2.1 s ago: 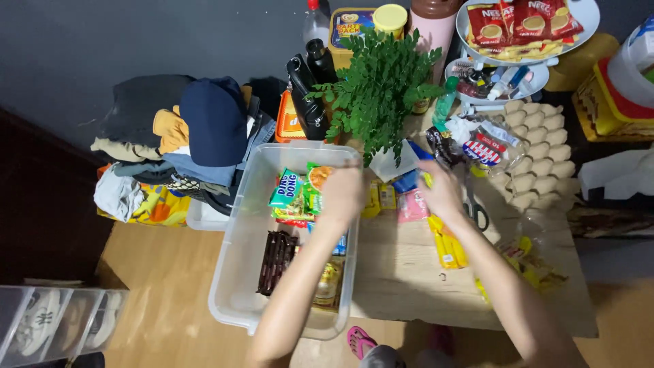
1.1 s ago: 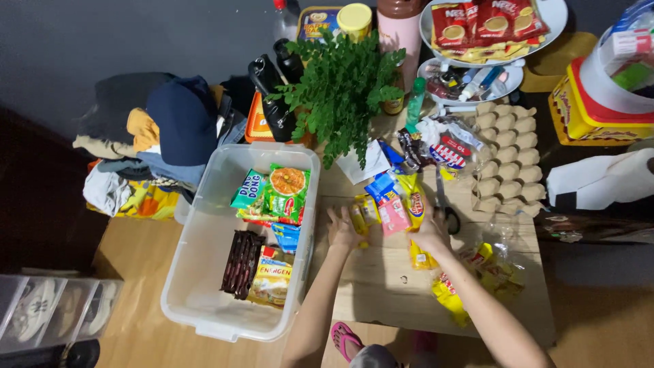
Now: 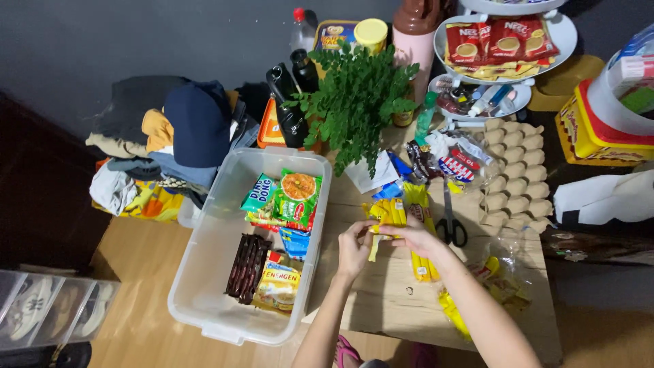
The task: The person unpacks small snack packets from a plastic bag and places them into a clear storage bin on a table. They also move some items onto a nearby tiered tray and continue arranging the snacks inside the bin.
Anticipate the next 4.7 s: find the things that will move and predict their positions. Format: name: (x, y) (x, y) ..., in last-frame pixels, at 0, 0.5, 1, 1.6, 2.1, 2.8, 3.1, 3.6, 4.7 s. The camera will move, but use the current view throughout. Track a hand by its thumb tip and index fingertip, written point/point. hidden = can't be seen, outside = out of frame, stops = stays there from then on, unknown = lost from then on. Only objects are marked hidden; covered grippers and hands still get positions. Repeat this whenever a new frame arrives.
stack of small yellow snack packets: (388, 215) (391, 223) (384, 219) (421, 201) (469, 166) (429, 181) (428, 180) (455, 162) outside
crumpled clear and yellow wrapper: (374, 245) (383, 246) (382, 236) (384, 218) (373, 256) (373, 256) (373, 256) (373, 256) hidden
left hand: (370, 232)/(374, 221) (381, 220)/(383, 206) (379, 215)/(377, 204) (380, 201)/(375, 201) (374, 227)/(379, 193) (442, 197)/(445, 171) (437, 198)/(443, 173) (465, 181)/(456, 143) outside
right hand: (384, 227)/(382, 215) (385, 235)/(382, 222) (385, 239)/(393, 199) (441, 209)/(439, 187) (482, 175)/(465, 170) (443, 192)/(434, 181) (447, 185)/(436, 179) (464, 169)/(459, 156) outside

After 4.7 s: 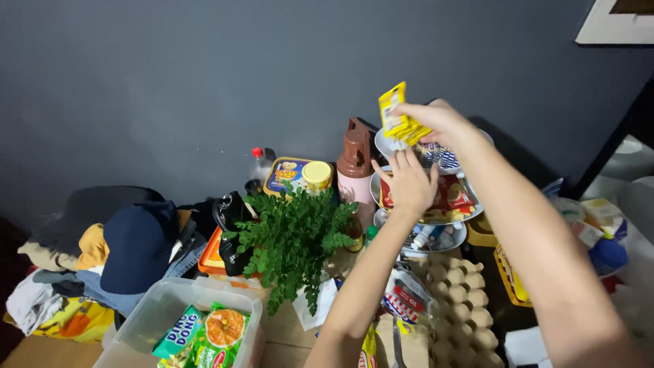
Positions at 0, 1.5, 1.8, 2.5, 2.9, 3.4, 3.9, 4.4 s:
stack of small yellow snack packets: (401, 117) (378, 133) (385, 139) (400, 137) (400, 137) (401, 138) stops
left hand: (436, 165)/(404, 144) (405, 177)/(403, 168) (378, 148)/(377, 144) (378, 130)/(377, 129) (376, 134)/(375, 133) (406, 120)/(377, 127) (380, 133)/(376, 132) (354, 324)/(356, 322)
right hand: (396, 110)/(406, 118) (375, 150)/(400, 125) (377, 123)/(405, 110) (467, 136)/(476, 127) (477, 136)/(475, 125) (475, 139)/(472, 128) (512, 153)/(511, 142) (452, 292)/(449, 280)

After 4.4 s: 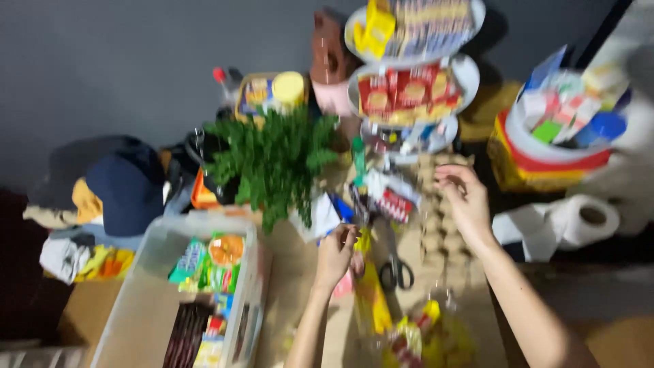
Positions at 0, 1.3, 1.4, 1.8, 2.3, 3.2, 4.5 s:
long yellow plastic snack bag: (372, 286) (369, 259) (371, 263) (357, 279) (341, 294) (311, 283) (372, 285)
left hand: (351, 230)/(354, 228) (367, 253)/(364, 244) (370, 257)/(360, 254) (361, 252)/(353, 238) (338, 293)/(345, 261) (327, 282)/(298, 232) (342, 272)/(346, 258)
right hand: (446, 182)/(442, 171) (369, 273)/(389, 241) (376, 266)/(384, 240) (370, 264)/(367, 253) (364, 256)/(359, 248) (328, 266)/(331, 239) (385, 312)/(369, 255)

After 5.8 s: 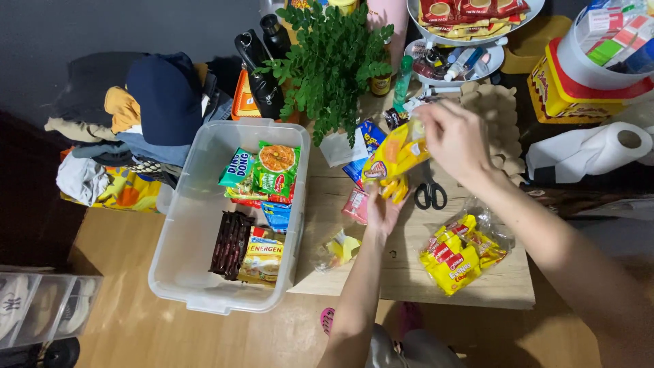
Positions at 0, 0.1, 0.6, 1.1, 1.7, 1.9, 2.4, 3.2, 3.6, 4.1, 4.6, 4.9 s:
long yellow plastic snack bag: (396, 153) (398, 153) (403, 153) (418, 143) (408, 116) (415, 137) (394, 153) (388, 153) stops
bunch of yellow biscuit packets: (394, 187) (395, 191) (392, 192) (396, 195) (401, 197) (399, 204) (396, 197) (401, 183) (421, 195) (414, 189) (418, 181) (419, 181)
left hand: (377, 182)/(383, 169) (370, 181)/(388, 171) (399, 191)/(371, 179) (404, 194)/(368, 172) (391, 211)/(392, 186) (387, 217)/(392, 194) (375, 191)/(370, 174) (389, 189)/(391, 159) (400, 221)/(409, 206) (407, 193)/(408, 166) (406, 220)/(403, 179) (393, 202)/(391, 190)
right hand: (434, 110)/(422, 104) (428, 115)/(419, 110) (440, 113)/(424, 106) (446, 104)/(437, 97) (464, 129)/(466, 124) (445, 164)/(455, 143) (404, 176)/(401, 170) (411, 175)/(412, 166) (418, 188)/(415, 179) (424, 174)/(412, 173) (428, 170)/(412, 171) (433, 169)/(414, 169)

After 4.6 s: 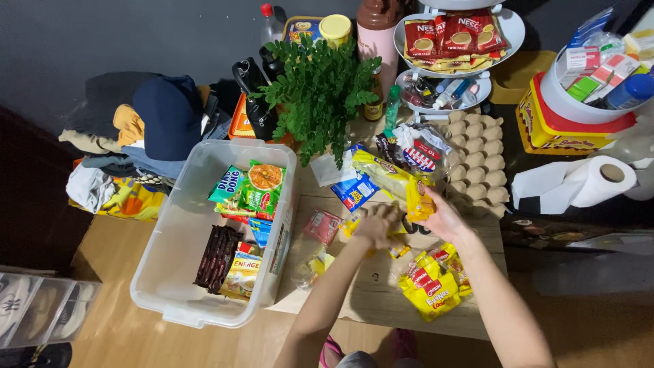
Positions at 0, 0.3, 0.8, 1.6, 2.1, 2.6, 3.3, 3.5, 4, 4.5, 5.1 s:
bunch of yellow biscuit packets: (418, 199) (419, 199) (406, 202) (417, 199) (413, 204) (422, 196) (400, 200) (403, 200) (406, 204) stops
left hand: (405, 238)/(403, 197) (393, 220)/(391, 208) (391, 189)/(396, 181) (383, 209)/(376, 194) (416, 188)/(404, 182) (392, 230)/(391, 210) (379, 192)/(382, 192) (398, 200)/(388, 186) (373, 246)/(342, 225) (415, 201)/(397, 184) (365, 215)/(355, 204)
right hand: (427, 189)/(411, 190) (432, 188)/(414, 188) (424, 192)/(409, 193) (431, 187)/(411, 186) (429, 185)/(402, 185) (442, 179)/(416, 178) (413, 189)/(401, 186) (414, 188)/(398, 185) (422, 187)/(404, 184) (426, 188)/(398, 188) (432, 188)/(406, 185)

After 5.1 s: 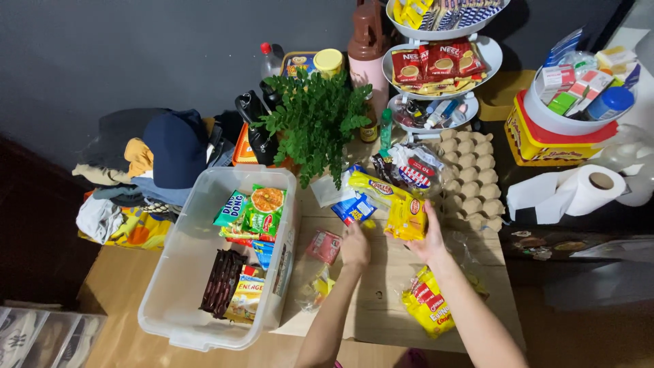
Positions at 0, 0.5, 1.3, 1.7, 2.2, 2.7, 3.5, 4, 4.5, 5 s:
bunch of yellow biscuit packets: (406, 218) (395, 218) (391, 221) (392, 218) (332, 216) (256, 224) stops
few yellow biscuit packets: hidden hidden hidden (363, 219) (274, 227) (237, 248) (250, 240) (248, 239) (250, 242) (256, 243)
left hand: (366, 231)/(355, 221) (376, 203)/(375, 198) (365, 210)/(375, 209) (351, 210)/(366, 207) (263, 224)/(279, 221) (241, 234)/(245, 237) (242, 242)/(235, 230) (246, 245)/(251, 234) (249, 245)/(250, 239) (245, 243)/(247, 241)
right hand: (428, 202)/(403, 200) (410, 195)/(393, 202) (399, 208)/(388, 211) (412, 202)/(386, 204) (348, 201)/(327, 194) (260, 212)/(249, 207) (267, 216)/(260, 209) (266, 219)/(259, 215) (264, 217)/(256, 214) (262, 214)/(256, 211)

